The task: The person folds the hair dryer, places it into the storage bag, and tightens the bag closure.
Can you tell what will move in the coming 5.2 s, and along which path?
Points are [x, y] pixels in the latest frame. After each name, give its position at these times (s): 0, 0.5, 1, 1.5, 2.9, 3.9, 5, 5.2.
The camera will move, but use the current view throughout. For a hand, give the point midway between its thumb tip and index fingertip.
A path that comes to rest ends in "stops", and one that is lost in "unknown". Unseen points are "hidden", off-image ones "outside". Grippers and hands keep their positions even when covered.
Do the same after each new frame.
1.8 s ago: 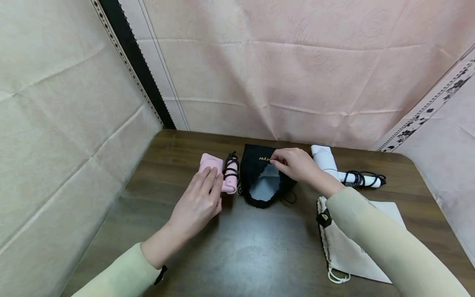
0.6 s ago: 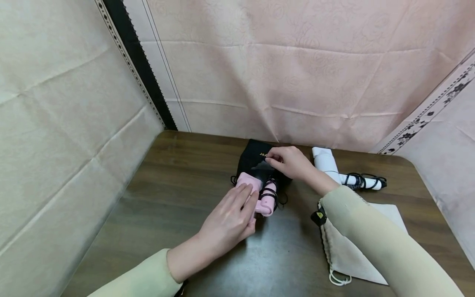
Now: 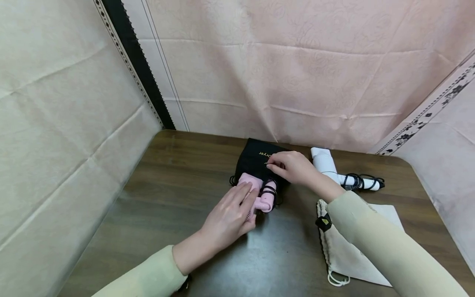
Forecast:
pink folding hair dryer: [258, 193] [262, 192] [264, 191] [263, 188] [260, 187] [250, 187] [253, 184] [253, 184]
left hand: [253, 202] [259, 201] [262, 198] [259, 189] [256, 190] [235, 182] [239, 178] [239, 177]
right hand: [266, 167] [268, 170] [270, 171] [271, 174] [270, 177] [268, 179] stops

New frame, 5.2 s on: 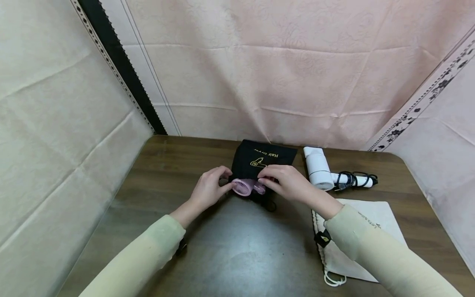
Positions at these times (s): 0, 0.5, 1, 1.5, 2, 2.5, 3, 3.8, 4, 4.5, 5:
pink folding hair dryer: [246, 186] [248, 187] [246, 188] [246, 188] [246, 188] [246, 188] [246, 188] [250, 171] [248, 163] [249, 174] hidden
black drawstring bag with gold print: [260, 166] [260, 166] [260, 167] [259, 168] [259, 168] [259, 168] [259, 167] [255, 161] [254, 158] [254, 165] [255, 170]
left hand: [232, 180] [232, 181] [229, 181] [225, 184] [226, 185] [227, 187] [220, 185] [208, 165] [207, 158] [194, 171] [186, 190]
right hand: [258, 180] [264, 181] [274, 190] [276, 209] [275, 211] [281, 208] [290, 198] [319, 178] [328, 168] [340, 179] [345, 196]

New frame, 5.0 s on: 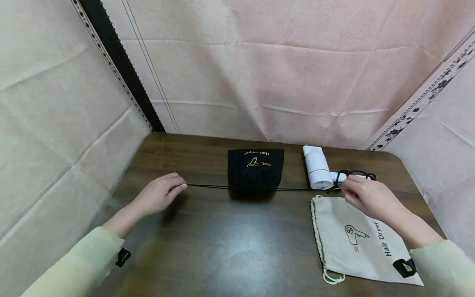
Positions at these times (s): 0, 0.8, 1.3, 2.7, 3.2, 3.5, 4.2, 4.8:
left hand: [185, 189] [197, 172] [213, 163] [210, 178] [210, 192] [211, 197] [214, 203] unknown
right hand: [345, 195] [325, 164] [295, 157] [339, 175] [340, 180] stops

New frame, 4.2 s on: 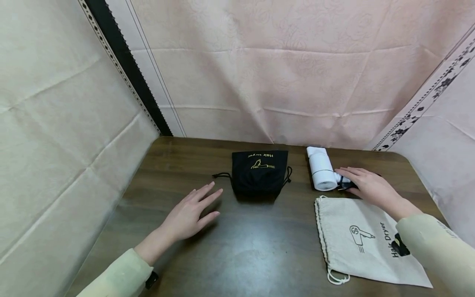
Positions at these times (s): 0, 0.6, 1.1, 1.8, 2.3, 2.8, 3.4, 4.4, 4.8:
white folding hair dryer with black cord: [327, 174] [327, 174] [329, 175] [330, 193] [318, 218] [300, 242] [272, 243] [269, 237] [268, 236]
right hand: [341, 181] [342, 180] [345, 180] [348, 195] [338, 211] [318, 233] [288, 230] [311, 211] [314, 209]

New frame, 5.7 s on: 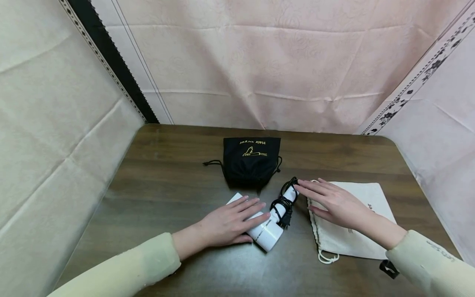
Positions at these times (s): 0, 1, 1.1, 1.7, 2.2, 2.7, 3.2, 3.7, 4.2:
white folding hair dryer with black cord: [264, 225] [265, 227] [265, 228] [265, 218] [266, 214] [271, 209] stops
left hand: [260, 228] [260, 230] [260, 232] [260, 221] [259, 216] [264, 211] [263, 212] [262, 212] [261, 217]
right hand: [300, 197] [298, 198] [298, 198] [300, 177] [290, 165] [284, 156] [279, 155] [276, 154] [266, 161]

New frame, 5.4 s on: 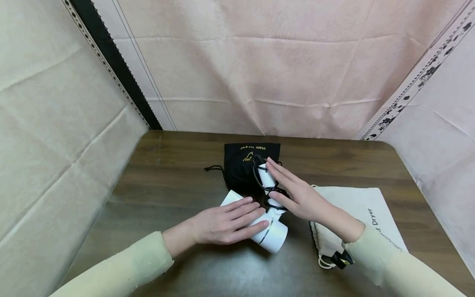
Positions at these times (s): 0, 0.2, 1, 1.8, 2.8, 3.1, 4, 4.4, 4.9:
right hand: [268, 179] [267, 179] [265, 182] [263, 181] [265, 183] [269, 178] [262, 178] [257, 186] [256, 189]

